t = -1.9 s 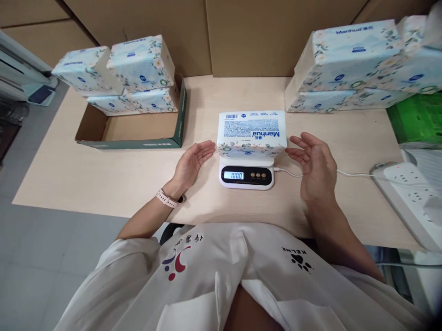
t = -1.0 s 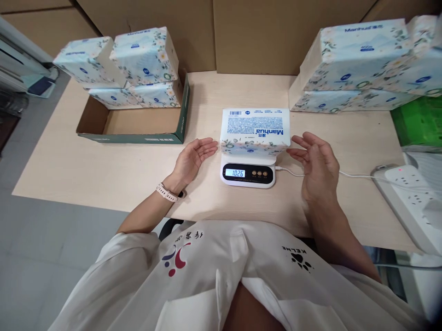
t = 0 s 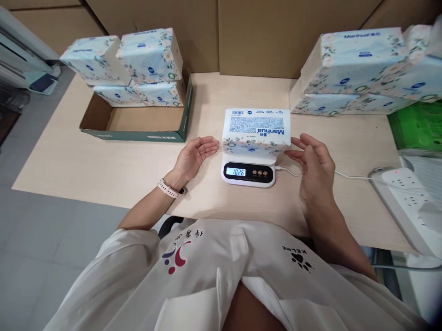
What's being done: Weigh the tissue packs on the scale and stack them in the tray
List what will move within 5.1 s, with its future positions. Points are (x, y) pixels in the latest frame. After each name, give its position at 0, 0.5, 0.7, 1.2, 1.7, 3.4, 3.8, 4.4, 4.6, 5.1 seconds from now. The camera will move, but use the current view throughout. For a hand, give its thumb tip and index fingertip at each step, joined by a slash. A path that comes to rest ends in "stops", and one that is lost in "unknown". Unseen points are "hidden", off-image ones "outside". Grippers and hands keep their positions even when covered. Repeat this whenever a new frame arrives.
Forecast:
Manhua floral tissue pack: (257, 131) (257, 131) (257, 131) (168, 98) (103, 116) (108, 113) stops
Manhua floral tissue pack: (355, 61) (355, 61) (355, 61) (355, 61) (355, 61) (346, 64) (261, 130) (254, 132) stops
left hand: (202, 136)/(212, 140) (204, 137)/(214, 139) (213, 140)/(221, 131) (135, 101)/(143, 95) (152, 125)/(150, 106) unknown
right hand: (305, 144)/(298, 137) (302, 144)/(295, 137) (295, 148)/(289, 134) (191, 127)/(191, 96) (164, 134)/(168, 140) outside/(369, 65) (299, 145)/(283, 130) (328, 135)/(304, 131) (323, 137)/(298, 134) (316, 139)/(296, 136)

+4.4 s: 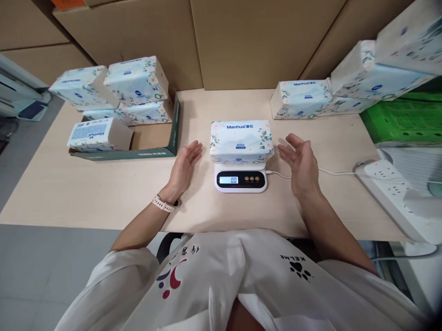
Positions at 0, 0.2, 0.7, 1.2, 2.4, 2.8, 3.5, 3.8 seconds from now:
right hand: (308, 138)/(287, 135) (304, 140)/(282, 138) (297, 142)/(281, 141) (304, 140)/(284, 139) (289, 146)/(293, 138) stops

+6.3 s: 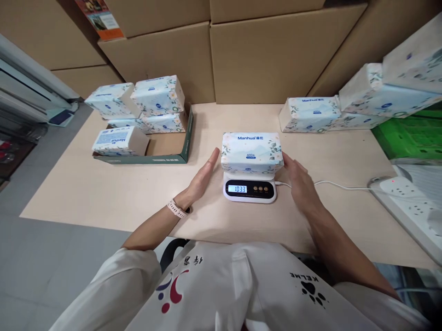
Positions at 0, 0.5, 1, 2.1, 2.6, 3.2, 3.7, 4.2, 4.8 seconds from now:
Manhua floral tissue pack: (251, 152) (152, 122) (164, 135) stops
Manhua floral tissue pack: (310, 114) (310, 114) (310, 114) (297, 113) (290, 104) (254, 154) stops
left hand: (210, 159)/(223, 146) (110, 124)/(123, 120) (150, 139)/(152, 135) (279, 87)/(277, 99) (258, 96)/(286, 103) (225, 152)/(238, 147) (194, 148)/(214, 139) stops
right hand: (286, 163)/(273, 152) (173, 142)/(174, 118) (207, 133)/(204, 120) unknown

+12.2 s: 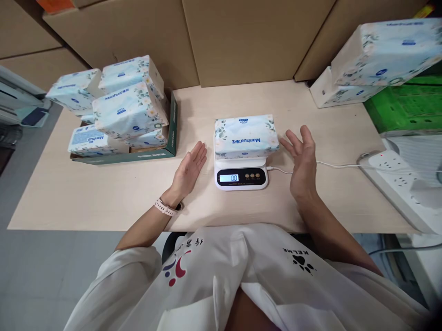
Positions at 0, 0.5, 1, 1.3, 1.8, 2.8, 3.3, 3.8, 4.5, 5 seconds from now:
Manhua floral tissue pack: (247, 136) (247, 136) (247, 136) (247, 136) (247, 136) (247, 136) (247, 136) (246, 138) (55, 125) (64, 128)
left hand: (190, 149)/(204, 140) (188, 148)/(204, 141) (187, 147)/(203, 141) (187, 147)/(203, 140) (187, 147)/(203, 140) (187, 147)/(202, 140) (185, 147)/(203, 139) (211, 145)/(220, 122) (6, 141)/(20, 122) (26, 78)/outside
right hand: (310, 148)/(299, 123) (311, 145)/(291, 127) (315, 146)/(289, 131) (317, 145)/(287, 132) (317, 145)/(287, 133) (318, 146)/(289, 133) (311, 149)/(285, 131) (276, 150)/(261, 128) (81, 249)/(62, 187) outside

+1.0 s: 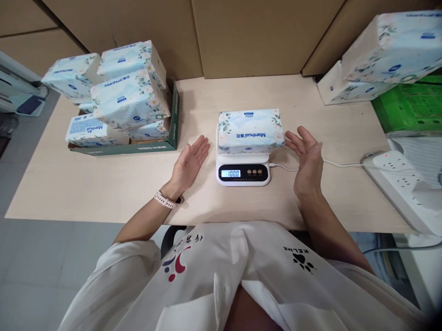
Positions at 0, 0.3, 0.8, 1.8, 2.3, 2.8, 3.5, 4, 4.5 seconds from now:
Manhua floral tissue pack: (251, 131) (251, 131) (251, 131) (251, 131) (251, 131) (250, 132) (52, 112) (62, 116) (62, 116)
left hand: (189, 140)/(206, 134) (189, 140)/(206, 134) (189, 139)/(205, 134) (189, 139)/(205, 134) (187, 140)/(206, 132) (214, 138)/(224, 115) outside/(14, 107) (18, 56)/outside unknown
right hand: (322, 142)/(295, 127) (324, 141)/(293, 128) (324, 141)/(293, 128) (326, 142)/(294, 128) (317, 145)/(290, 127) (281, 146)/(266, 123) (80, 239)/(60, 176) outside outside/(418, 21)

